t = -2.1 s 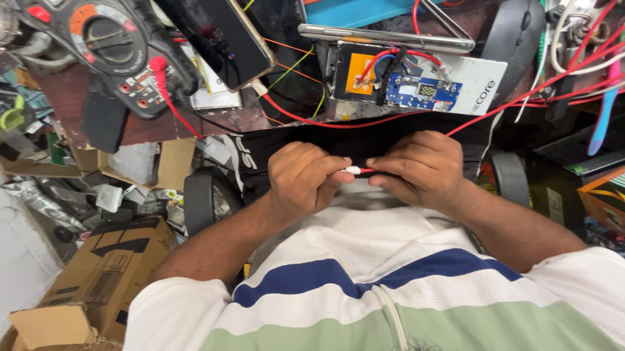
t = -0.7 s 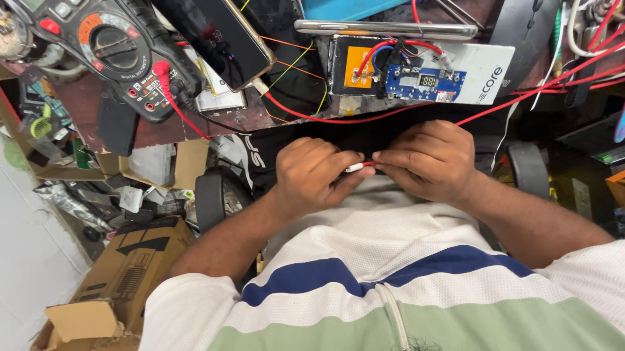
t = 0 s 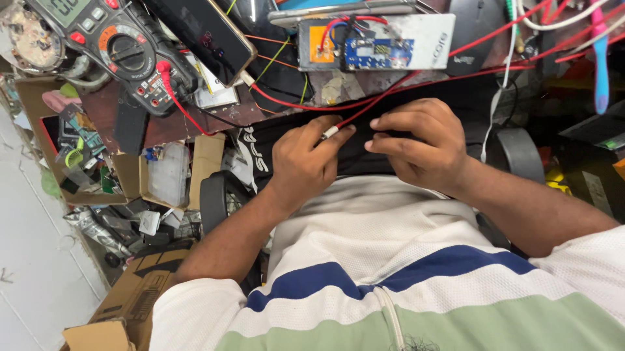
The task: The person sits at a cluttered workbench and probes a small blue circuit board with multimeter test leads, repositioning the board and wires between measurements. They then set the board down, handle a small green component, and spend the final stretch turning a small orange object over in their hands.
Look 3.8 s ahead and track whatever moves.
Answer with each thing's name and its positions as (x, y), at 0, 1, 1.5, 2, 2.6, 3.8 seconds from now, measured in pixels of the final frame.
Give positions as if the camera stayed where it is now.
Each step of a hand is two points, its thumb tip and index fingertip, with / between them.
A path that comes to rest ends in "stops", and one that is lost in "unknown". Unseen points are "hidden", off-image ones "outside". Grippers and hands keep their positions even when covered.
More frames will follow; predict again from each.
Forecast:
red charging cable with white plug: (383, 96) (385, 86) (396, 76) (404, 85) (417, 106) (417, 106)
left hand: (330, 149)/(350, 130) (331, 145)/(337, 128) (332, 145)/(340, 133) (349, 156)/(351, 144) (429, 271)/(437, 263) (472, 255)/(469, 223)

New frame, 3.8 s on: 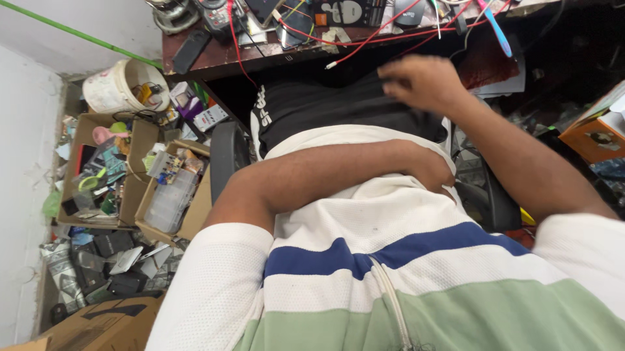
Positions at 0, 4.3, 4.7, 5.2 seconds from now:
left hand: (454, 211)/(448, 192) outside outside (242, 129)/(210, 109)
right hand: (362, 85)/(355, 56) (441, 79)/(441, 61) (446, 69)/(449, 49) (441, 117)/(450, 92)

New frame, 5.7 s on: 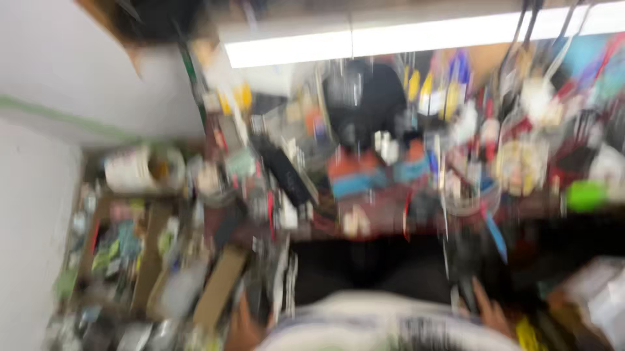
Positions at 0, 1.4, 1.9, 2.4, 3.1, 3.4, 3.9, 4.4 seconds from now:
small green and orange circuit board: hidden hidden hidden hidden (403, 326) (414, 321) (404, 302) (404, 297)
left hand: (268, 289)/(252, 268) outside unknown

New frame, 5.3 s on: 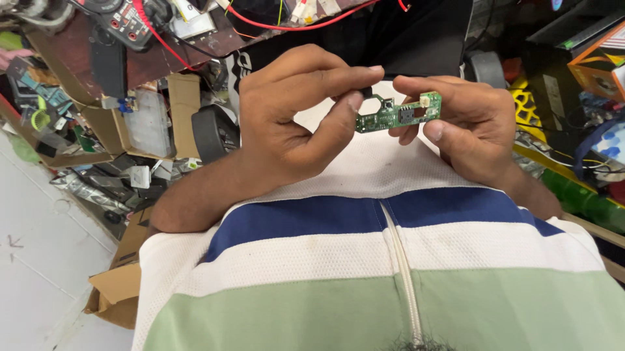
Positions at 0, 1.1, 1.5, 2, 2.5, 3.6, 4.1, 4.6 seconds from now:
small green and orange circuit board: (395, 112) (398, 130) (396, 143) (392, 140) (380, 132) (346, 125) (349, 125) (359, 122)
left hand: (352, 94)/(373, 66) (345, 124)/(370, 98) (342, 138)/(368, 112) (344, 130)/(354, 101) (344, 134)/(336, 78) (333, 138)/(304, 91) (337, 135)/(308, 95) (352, 132)/(331, 115)
right hand: (428, 123)/(405, 86) (430, 136)/(409, 100) (427, 148)/(407, 115) (423, 145)/(403, 115) (407, 133)/(383, 119) (375, 124)/(353, 117) (381, 123)/(359, 109) (387, 127)/(387, 96)

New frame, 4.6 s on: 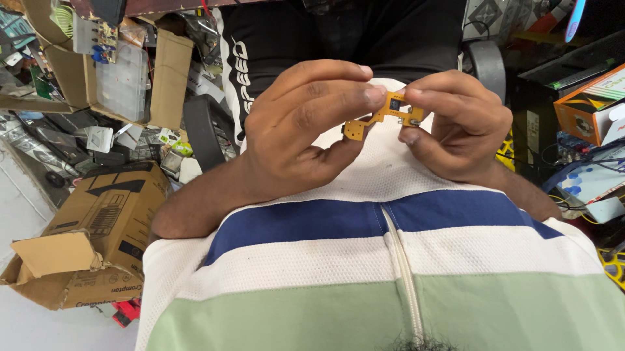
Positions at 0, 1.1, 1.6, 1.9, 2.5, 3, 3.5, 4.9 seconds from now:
small green and orange circuit board: (384, 113) (386, 104) (389, 107) (391, 107) (403, 131) (416, 130) (371, 99) (358, 71)
left hand: (379, 120)/(378, 89) (398, 138)/(373, 66) (398, 144)/(379, 71) (394, 155)/(379, 76) (411, 170)/(423, 91) (416, 152)/(441, 83) (410, 137)/(421, 66) (359, 88)/(364, 56)
right hand: (402, 127)/(412, 95) (414, 112)/(414, 80) (418, 116)/(419, 87) (418, 116)/(416, 86) (378, 127)/(375, 116) (371, 128)/(367, 114) (361, 96)/(350, 77) (367, 88)/(358, 52)

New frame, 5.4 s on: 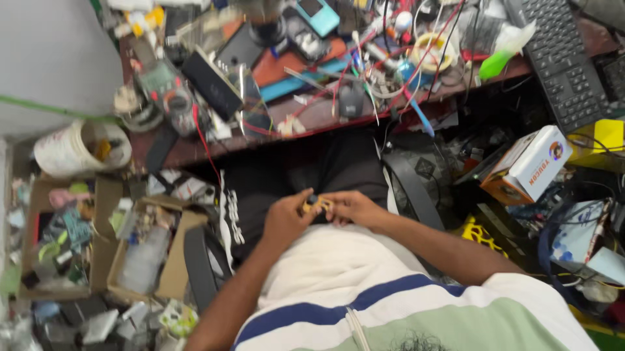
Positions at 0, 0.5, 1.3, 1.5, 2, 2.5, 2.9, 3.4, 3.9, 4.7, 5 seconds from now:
small green and orange circuit board: (315, 206) (325, 218) (320, 214) stops
left hand: (319, 207)/(311, 187) (332, 228)/(321, 201) (325, 230)/(320, 201) (325, 228)/(318, 198) stops
right hand: (329, 206)/(317, 197) (336, 217)/(324, 205) (332, 214)/(321, 204) stops

